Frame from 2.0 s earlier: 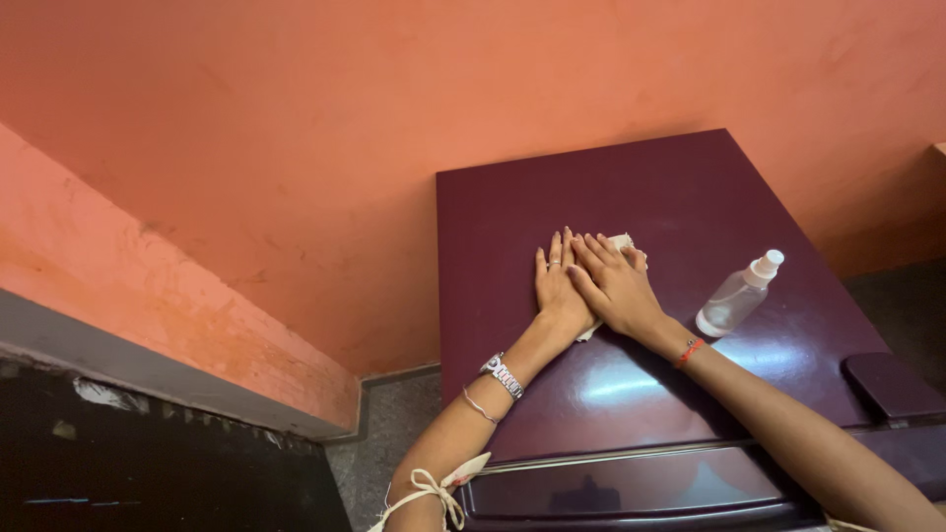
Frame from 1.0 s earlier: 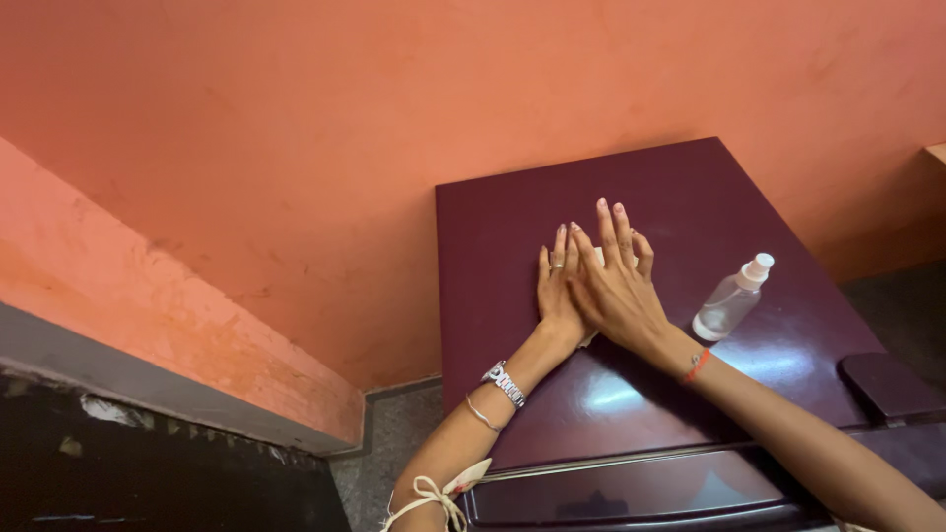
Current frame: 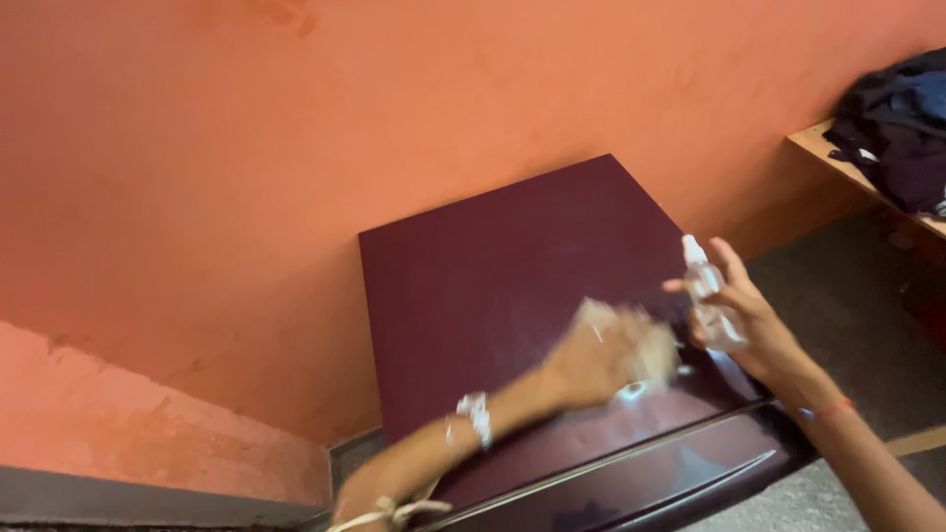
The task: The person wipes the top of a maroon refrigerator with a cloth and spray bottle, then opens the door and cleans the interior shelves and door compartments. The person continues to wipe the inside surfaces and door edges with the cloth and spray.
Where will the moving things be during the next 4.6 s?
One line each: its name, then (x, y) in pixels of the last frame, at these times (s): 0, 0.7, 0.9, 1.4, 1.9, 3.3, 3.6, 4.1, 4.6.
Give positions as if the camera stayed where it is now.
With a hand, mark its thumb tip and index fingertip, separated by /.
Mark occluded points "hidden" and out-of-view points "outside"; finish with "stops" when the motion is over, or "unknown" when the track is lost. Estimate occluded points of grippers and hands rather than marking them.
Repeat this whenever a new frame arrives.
off-white cleaning cloth: (633, 346) (653, 268) (650, 244) (572, 202) (414, 267) (600, 408) (633, 406) (689, 373) (619, 234)
clear spray bottle with white nozzle: (709, 299) (740, 376) (757, 380) (733, 375) (742, 346) (714, 364) (737, 373) (777, 394) (778, 430)
left hand: (629, 377)/(633, 339) (672, 286)/(662, 252) (682, 250)/(663, 220) (594, 202)/(574, 186) (439, 264)/(417, 244) (607, 460)/(635, 416) (650, 458)/(669, 411) (720, 408)/(721, 361) (660, 245)/(642, 219)
right hand: (705, 293)/(711, 237) (722, 366)/(730, 315) (728, 376)/(745, 324) (725, 387)/(719, 335) (735, 342)/(762, 276) (706, 344)/(709, 289) (728, 349)/(740, 294) (764, 376)/(812, 325) (747, 419)/(788, 366)

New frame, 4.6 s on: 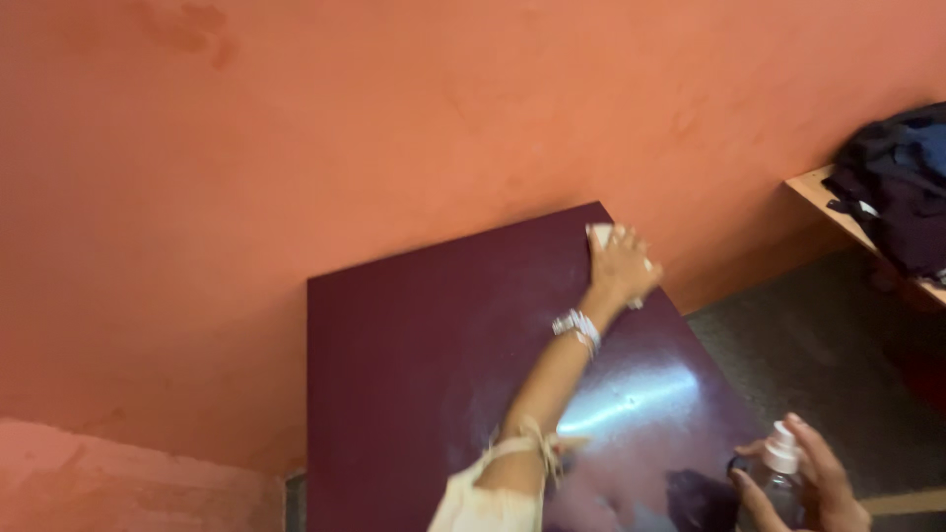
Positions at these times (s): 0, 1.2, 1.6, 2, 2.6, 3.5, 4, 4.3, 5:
off-white cleaning cloth: (615, 251) (370, 314) (309, 343) (316, 325) (337, 298) (610, 260) (575, 433) (380, 457) (589, 471)
clear spray bottle with white nozzle: (774, 483) (662, 489) (641, 490) (630, 506) (627, 528) (693, 488) outside outside outside
left hand: (658, 265)/(641, 235) (384, 314)/(367, 287) (325, 343)/(297, 322) (331, 321)/(302, 303) (360, 281)/(322, 279) (664, 276)/(649, 271) (589, 495)/(621, 450) (401, 510)/(427, 452) outside/(635, 493)
right hand: (739, 471)/(788, 418) (655, 502)/(618, 463) (636, 506)/(600, 472) (626, 518)/(584, 485) (616, 516)/(604, 489) (668, 480)/(690, 444) (719, 517)/(772, 480) outside/(576, 497) outside/(594, 531)

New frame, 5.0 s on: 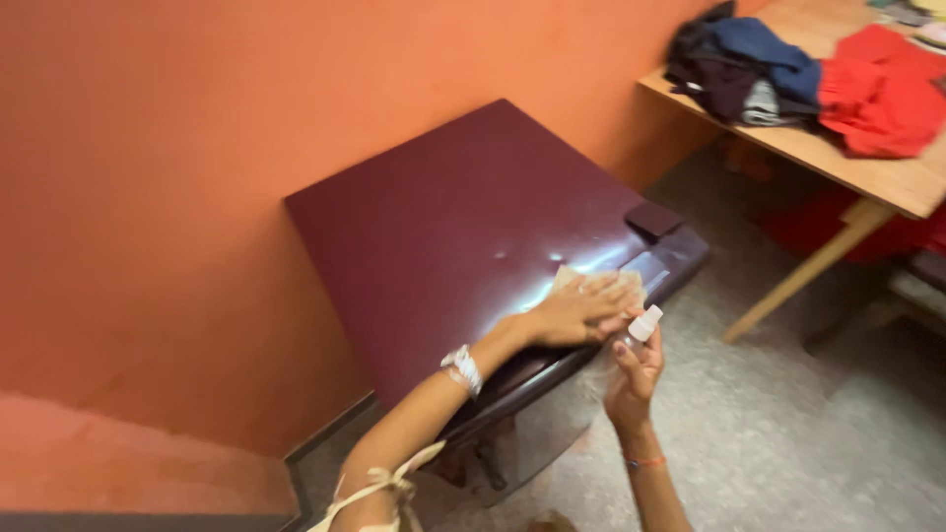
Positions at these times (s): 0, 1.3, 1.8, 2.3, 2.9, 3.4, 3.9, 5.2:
off-white cleaning cloth: (603, 291) (401, 381) (526, 497) (752, 507) (691, 269) (892, 489) (671, 286) (664, 293)
clear spray bottle with white nozzle: (624, 352) (452, 360) (591, 480) outside outside outside outside (770, 466)
maroon refrigerator door with racks: (569, 352) (559, 337) (622, 398) (719, 429) (802, 426) (847, 419) (859, 438) (819, 403)
left hand: (611, 334)/(639, 293) (408, 388)/(409, 377) (515, 531)/(535, 501) outside/(752, 509) (712, 278)/(680, 251) (913, 517)/(876, 456) (697, 299)/(657, 271) (650, 322)/(675, 291)
right hand: (617, 348)/(628, 310) (438, 367)/(452, 349) (566, 469)/(556, 451) outside/(776, 527) outside outside outside (752, 454)/(781, 436)

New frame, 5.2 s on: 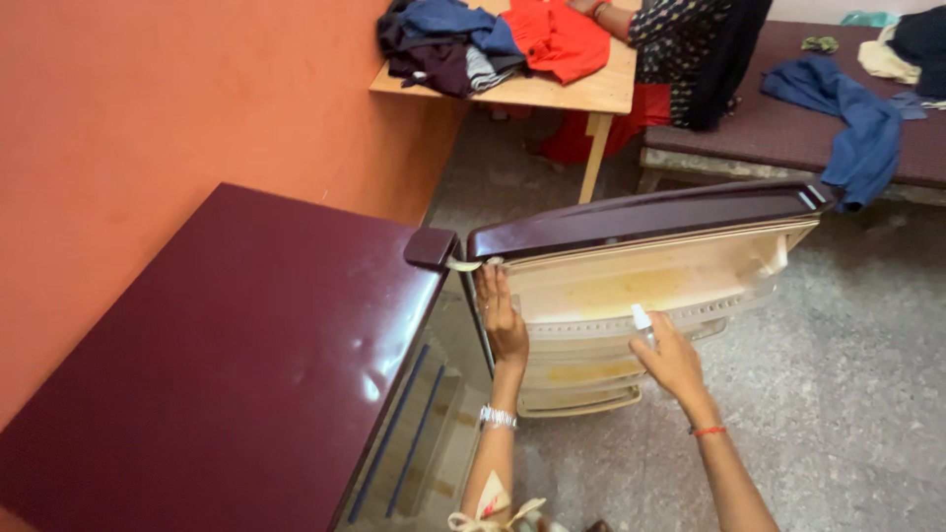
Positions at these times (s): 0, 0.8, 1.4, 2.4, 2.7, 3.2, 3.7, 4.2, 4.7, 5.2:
off-white cleaning cloth: (492, 272) (576, 302) (678, 289) (626, 308) (509, 311) (701, 322) (590, 309) (606, 309) (604, 306) (562, 305)
clear spray bottle with white nozzle: (650, 340) (739, 380) (732, 357) (532, 361) (528, 364) (536, 327) (533, 336) (509, 351) (533, 351) (530, 323)
left hand: (501, 301)/(498, 266) (593, 318)/(611, 291) (713, 291)/(715, 275) (516, 343)/(539, 304) (510, 345)/(529, 298) (549, 312)/(534, 275) (542, 319)/(535, 283) (510, 329)/(517, 302) (548, 332)/(538, 301) (548, 307)/(540, 274)
right hand: (635, 342)/(641, 312) (775, 356)/(749, 306) (745, 344)/(758, 320) (643, 298)/(649, 289) (525, 316)/(525, 313) (688, 340)/(681, 339) (591, 330)/(590, 314) (605, 320)/(611, 312) (605, 314)/(609, 303) (545, 329)/(544, 313)

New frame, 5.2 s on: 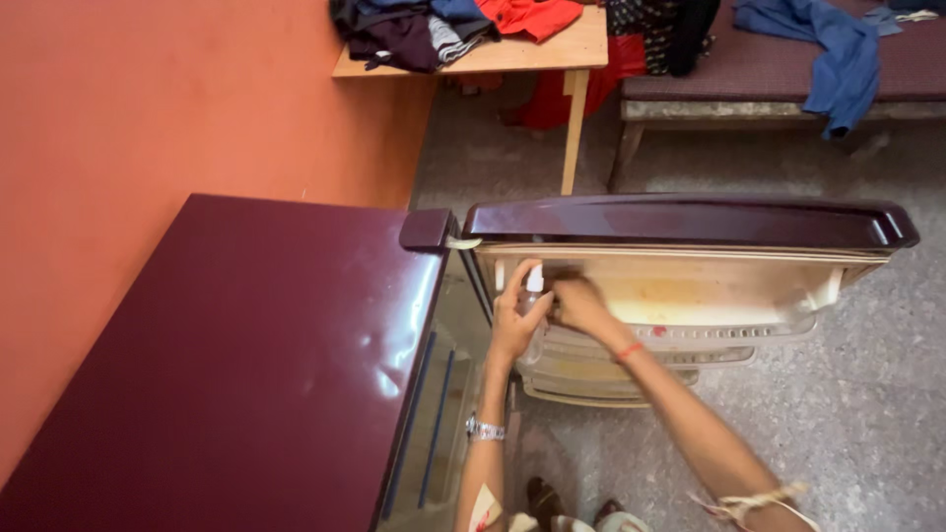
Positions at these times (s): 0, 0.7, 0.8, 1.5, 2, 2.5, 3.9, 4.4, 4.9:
off-white cleaning cloth: (562, 284) (707, 301) (656, 296) (661, 291) (548, 295) (638, 289) (815, 268) (809, 231) (772, 254)
clear spray bottle with white nozzle: (532, 315) (521, 313) (521, 310) (510, 302) (520, 305) (511, 301) (523, 304) stops
left hand: (550, 295)/(538, 259) (540, 296)/(527, 261) (539, 295)/(526, 260) (529, 285)/(513, 253) (535, 285)/(522, 254) (528, 284)/(515, 254) (534, 281)/(510, 252) stops
right hand: (545, 311)/(542, 294) (699, 324)/(692, 295) (646, 317)/(632, 290) (638, 296)/(674, 291) (539, 307)/(560, 298) (624, 296)/(623, 290) (813, 293)/(826, 284) (789, 227)/(817, 225) (774, 247)/(790, 254)

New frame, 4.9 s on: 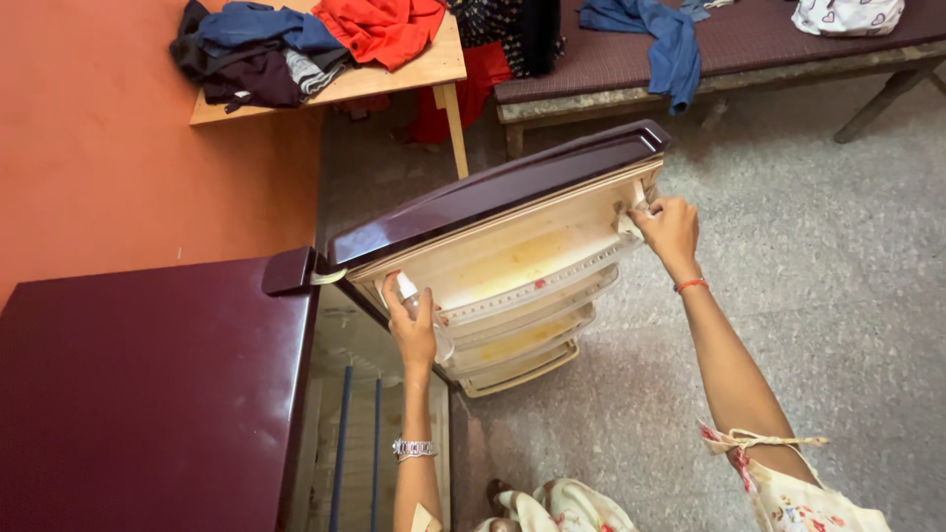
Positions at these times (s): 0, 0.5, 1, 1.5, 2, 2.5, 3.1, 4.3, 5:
off-white cleaning cloth: (633, 220) (641, 224) (625, 205) (635, 196) (632, 190) (590, 210) (414, 288) (535, 158) (544, 125)
clear spray bottle with white nozzle: (423, 316) (425, 314) (423, 318) (425, 317) (429, 314) (431, 310) (363, 252) stops
maroon refrigerator door with racks: (507, 263) (507, 263) (507, 263) (507, 263) (507, 263) (507, 263) (507, 263) (498, 256) (499, 245)
left hand: (426, 293)/(397, 270) (429, 291)/(399, 269) (426, 293)/(397, 272) (428, 292)/(399, 272) (433, 290)/(403, 268) (442, 291)/(408, 267) (377, 227)/(343, 187) (383, 234)/(360, 189) (379, 229)/(353, 183)
right hand: (632, 214)/(647, 217) (648, 208)/(656, 205) (622, 204)/(640, 201) (634, 191)/(647, 195) (636, 185)/(648, 179) (594, 225)/(586, 216) (435, 291)/(418, 280) (544, 196)/(533, 169) (556, 159)/(542, 144)

